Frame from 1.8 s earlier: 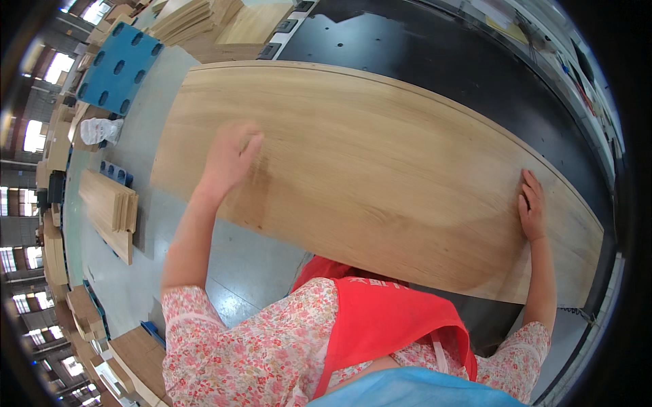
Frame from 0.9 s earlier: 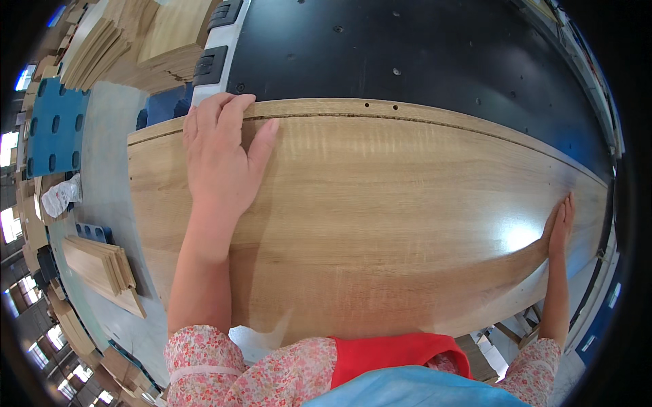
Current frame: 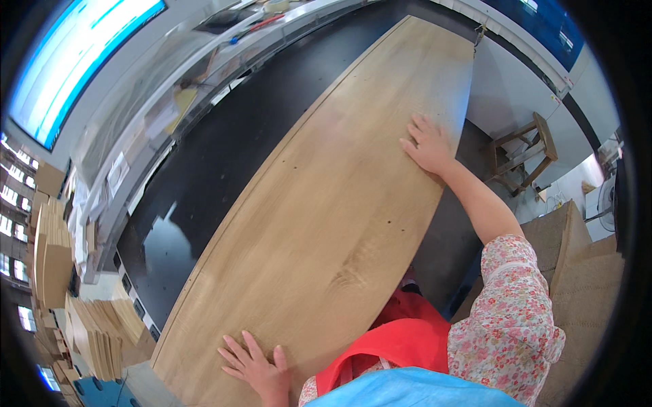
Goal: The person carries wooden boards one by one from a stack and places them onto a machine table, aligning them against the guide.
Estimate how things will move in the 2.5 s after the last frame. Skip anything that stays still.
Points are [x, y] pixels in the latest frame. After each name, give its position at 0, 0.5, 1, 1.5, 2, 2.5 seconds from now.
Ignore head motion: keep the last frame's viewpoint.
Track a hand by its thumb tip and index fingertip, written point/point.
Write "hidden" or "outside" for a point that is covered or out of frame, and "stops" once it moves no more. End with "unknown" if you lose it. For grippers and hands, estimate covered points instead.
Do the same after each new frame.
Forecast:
long light wooden board: [316, 224] [342, 112] [345, 52] [344, 41] [359, 42] [361, 36]
left hand: [278, 350]/[245, 336] [320, 220]/[290, 208] [336, 112]/[311, 103] [315, 87]/[298, 85] [343, 80]/[318, 71] [342, 82]/[318, 71]
right hand: [404, 143]/[412, 127] [404, 76]/[404, 72] [402, 39]/[401, 37] [388, 26]/[386, 26] [390, 24]/[388, 18] [402, 10]/[410, 8]

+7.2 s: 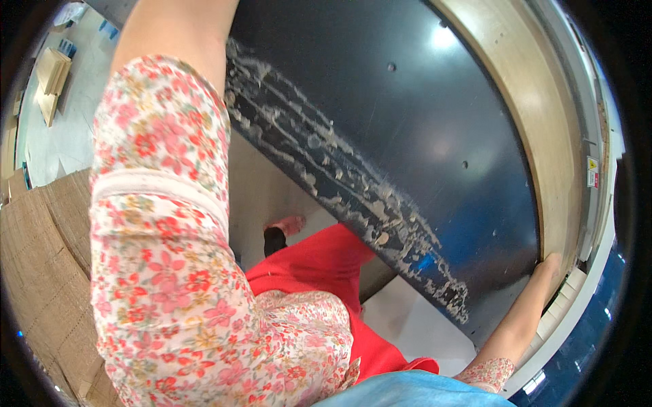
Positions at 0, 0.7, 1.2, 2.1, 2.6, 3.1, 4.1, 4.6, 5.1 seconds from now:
long light wooden board: [499, 46] [506, 19] outside hidden hidden hidden hidden hidden hidden
right hand: [561, 250]/[551, 262] [553, 253]/[549, 271] [556, 257]/[550, 274] [491, 267]/[495, 269] [505, 268]/[493, 275] [491, 280]/[493, 280] [492, 281]/[495, 283] [490, 286]/[494, 289] [490, 287]/[495, 291]

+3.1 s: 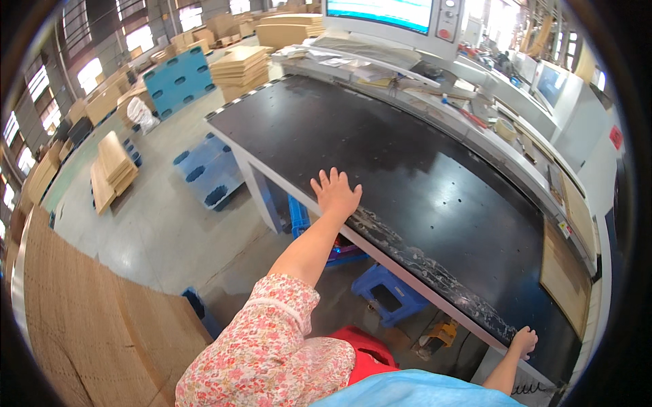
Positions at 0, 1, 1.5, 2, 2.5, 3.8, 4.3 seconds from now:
left hand: [358, 186]/[341, 173] [356, 183]/[338, 169] [354, 182]/[337, 169] [352, 182]/[336, 171] [349, 179]/[333, 169] [308, 328]/[299, 318] [301, 338]/[295, 336]
right hand: [529, 331]/[531, 333] [530, 332]/[534, 334] [531, 336]/[535, 338] [531, 335]/[536, 338] [535, 335]/[537, 341] [527, 344]/[523, 357] [528, 344]/[527, 353]

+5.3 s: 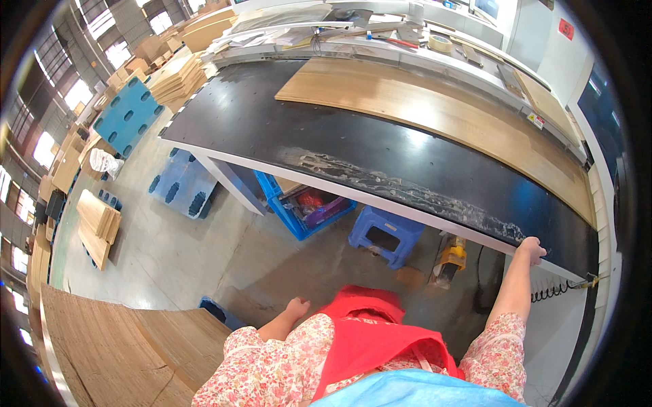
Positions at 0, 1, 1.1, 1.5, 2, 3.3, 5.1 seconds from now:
long light wooden board: [464, 117] [425, 110] [420, 107] [406, 115] [404, 129] [319, 168] [240, 180]
left hand: [310, 302]/[304, 301] [336, 291]/[329, 293] [336, 293]/[328, 295] [329, 315]/[325, 319] [331, 263]/[324, 263] [313, 206]/[310, 211] [228, 238]/[248, 241]
right hand: [538, 243]/[541, 253] [510, 160]/[513, 152] [497, 146]/[500, 138] [461, 131]/[463, 123] [424, 172]/[418, 157] [462, 133]/[467, 134] [278, 98]/[292, 92]

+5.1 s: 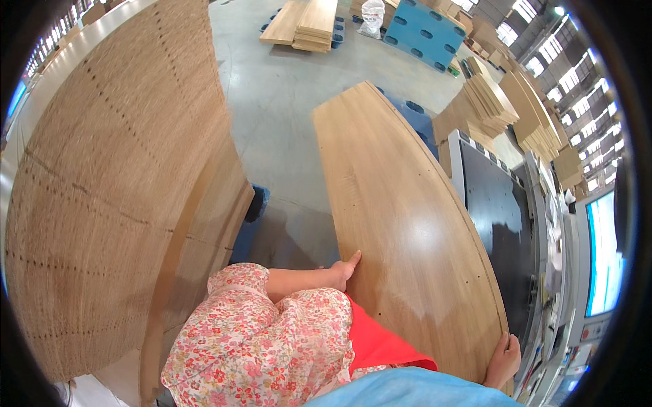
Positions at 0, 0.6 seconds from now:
long light wooden board: [423, 254] [406, 138]
left hand: [358, 252]/[355, 267] [347, 154]/[348, 170]
right hand: [507, 336]/[509, 342] [506, 180]/[512, 188]

